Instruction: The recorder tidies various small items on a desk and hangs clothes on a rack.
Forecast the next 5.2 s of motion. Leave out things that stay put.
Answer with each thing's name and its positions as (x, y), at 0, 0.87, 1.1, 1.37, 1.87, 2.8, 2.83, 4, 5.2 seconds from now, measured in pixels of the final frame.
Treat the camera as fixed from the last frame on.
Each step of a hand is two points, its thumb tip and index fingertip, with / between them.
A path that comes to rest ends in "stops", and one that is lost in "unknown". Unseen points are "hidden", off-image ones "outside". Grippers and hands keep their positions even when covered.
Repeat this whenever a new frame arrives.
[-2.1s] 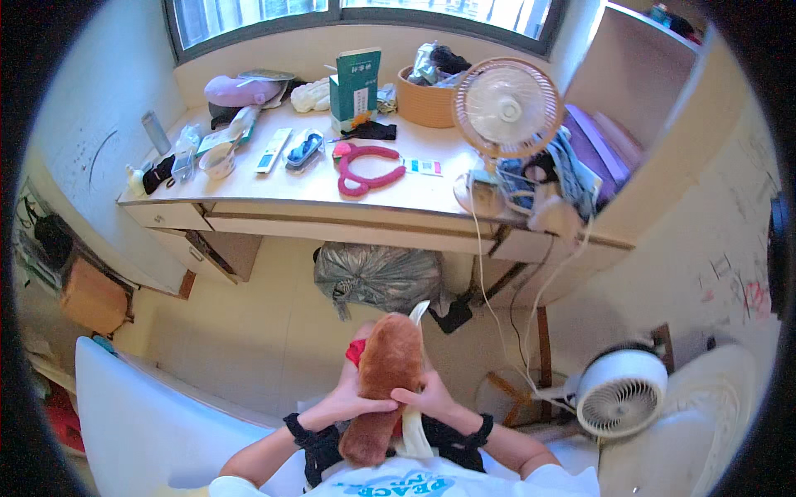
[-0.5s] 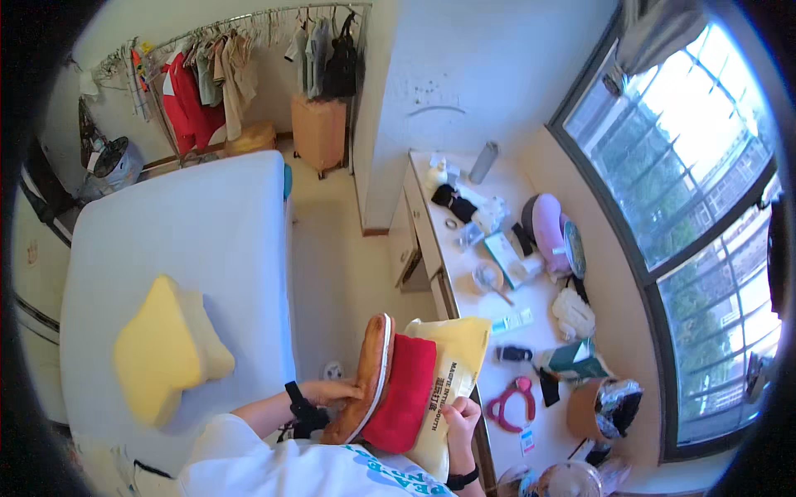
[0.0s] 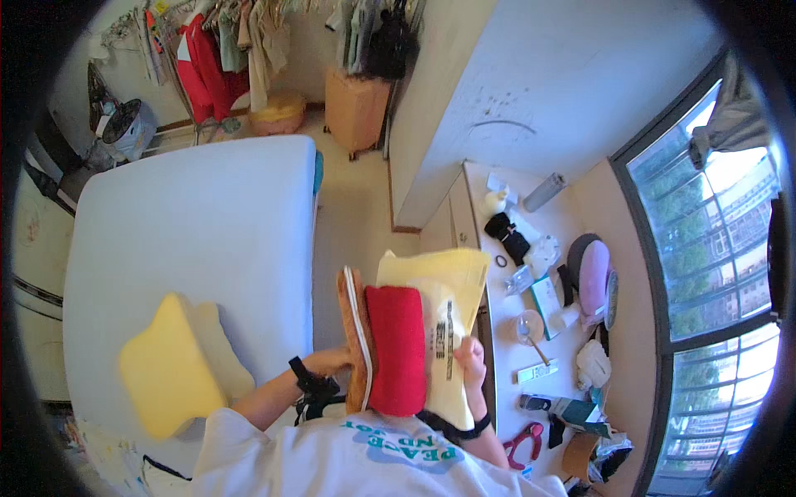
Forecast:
bundle of brown plush, red and yellow pouches: (404, 345) (398, 159) (377, 127) (364, 91) (342, 73) (298, 94) (296, 98) (267, 134) hidden
yellow duck-shaped box lid: (279, 107) (279, 107) (279, 107) (279, 107) (279, 107) (279, 107) (279, 107) (267, 123) (272, 127)
left hand: (366, 360)/(376, 353) (385, 181)/(367, 183) (376, 148)/(347, 141) (362, 107)/(340, 105) (348, 80)/(344, 85) (311, 114)/(291, 125) (308, 116)/(287, 129) (278, 141)/(276, 141) unknown
right hand: (455, 348)/(468, 361) (400, 166)/(398, 158) (381, 138)/(381, 130) (377, 107)/(376, 104) (359, 86)/(352, 85) (305, 97)/(288, 105) (302, 98)/(285, 107) (235, 137)/(237, 138) (257, 136)/(258, 138)

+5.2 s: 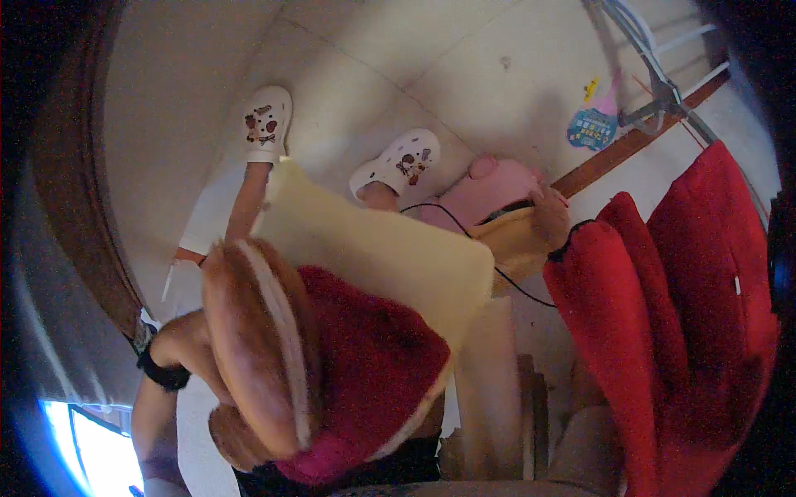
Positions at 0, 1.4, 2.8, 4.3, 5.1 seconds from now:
yellow duck-shaped box lid: (510, 244) (509, 307) (474, 232) (521, 253) (522, 251)
clear plastic bag: hidden (399, 219) hidden (429, 169) (442, 157)
right hand: (534, 210)/(529, 201) (522, 309)/(529, 302) (505, 211)/(534, 190) (548, 232)/(562, 210) (542, 227)/(554, 202)

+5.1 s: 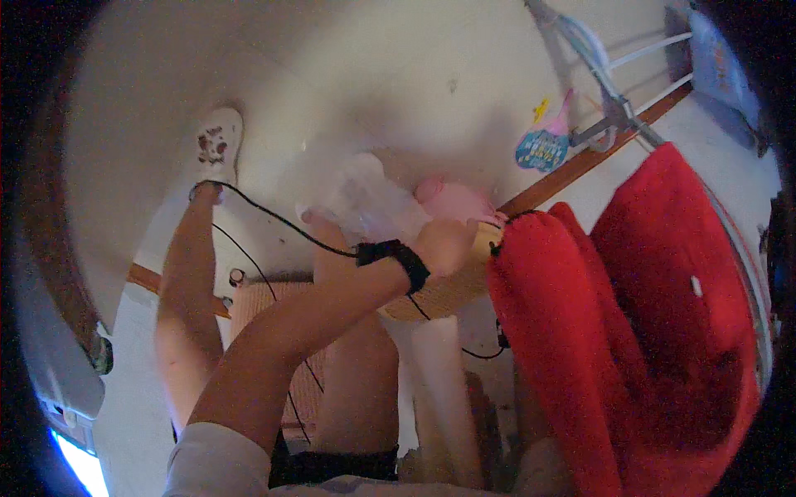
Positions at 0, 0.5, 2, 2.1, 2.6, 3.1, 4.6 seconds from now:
yellow duck-shaped box lid: (453, 281) (571, 495) hidden hidden hidden hidden hidden
clear plastic bag: (367, 201) (234, 470) hidden hidden hidden hidden hidden
left hand: (464, 244)/(466, 219) (474, 490)/(514, 436) unknown
right hand: (474, 256)/(486, 230) (322, 333)/(315, 257) unknown

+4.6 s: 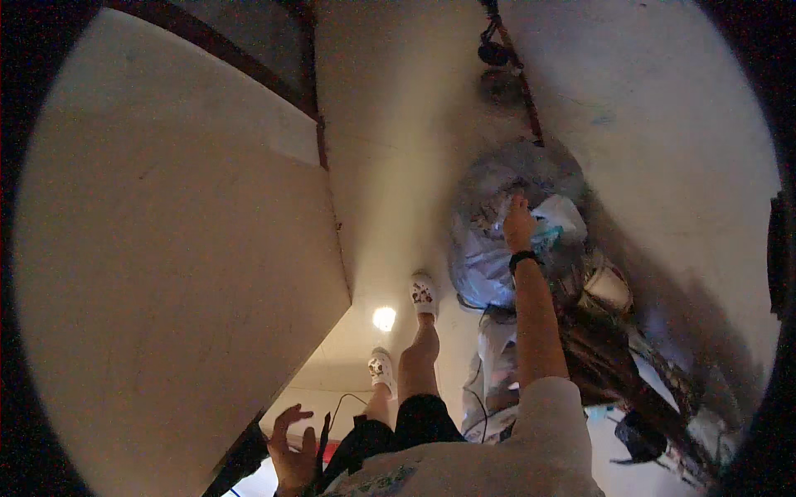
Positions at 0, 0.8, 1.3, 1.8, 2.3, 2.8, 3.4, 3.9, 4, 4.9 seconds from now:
cream handbag with gold chain: (540, 358) (540, 358) (540, 358) (540, 358) (540, 358) (540, 358) (532, 334) (528, 395) (522, 399) (527, 485)
left hand: (306, 429)/(299, 409) (308, 419)/(313, 406) (316, 452)/(335, 456) outside outside (498, 431)/(511, 418) (528, 337)/(532, 324) (529, 388)/(525, 380) (524, 390)/(519, 381) (515, 493)/(511, 488)
right hand: (509, 210)/(516, 195) (487, 262)/(489, 260) (459, 437)/(468, 424) (444, 496)/(455, 491) outside outside outside (486, 496)/(490, 490) (490, 492)/(495, 487) (516, 490)/(522, 490)

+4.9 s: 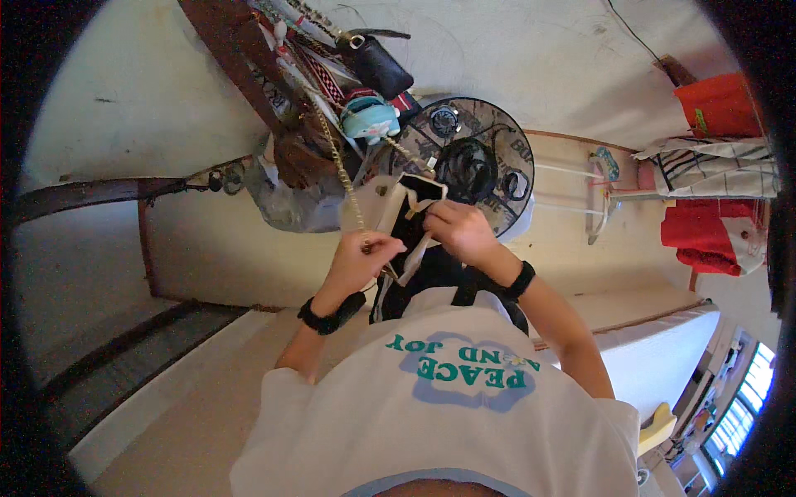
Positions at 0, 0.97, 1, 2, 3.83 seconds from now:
cream handbag with gold chain: (400, 224) (387, 203) (387, 202) (414, 225) (424, 186)
left hand: (396, 243)/(395, 245) (330, 184)/(339, 180) (336, 186)/(345, 179) (397, 230)/(374, 171) (378, 198)/(356, 165)
right hand: (435, 230)/(431, 225) (451, 221)/(444, 216) (452, 220)/(444, 215) (422, 211)/(420, 203) (442, 185)/(480, 169)

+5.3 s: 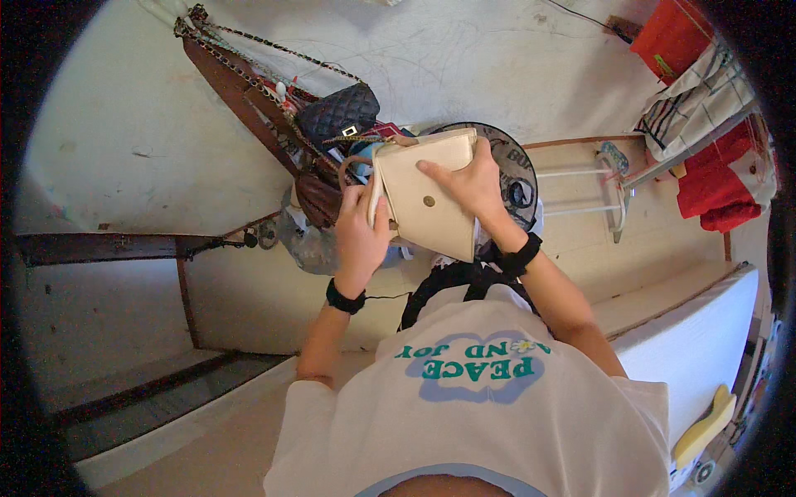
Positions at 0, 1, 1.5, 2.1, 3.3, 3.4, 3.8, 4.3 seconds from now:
cream handbag with gold chain: (425, 194) (428, 203) (428, 192) (423, 190) (421, 190) (423, 197) (430, 226) (386, 226)
left hand: (380, 195)/(375, 186) (408, 211)/(406, 195) (415, 204)/(410, 186) (409, 200)/(403, 186) (417, 210)/(412, 199) (417, 213)/(409, 201) (396, 225)/(383, 220) (377, 232)/(358, 226)
right hand: (425, 162)/(464, 147) (428, 161)/(447, 157) (427, 147)/(448, 146) (422, 146)/(443, 146) (429, 161)/(447, 160) (434, 168)/(451, 166) (455, 194)/(459, 191) (498, 220)/(496, 220)

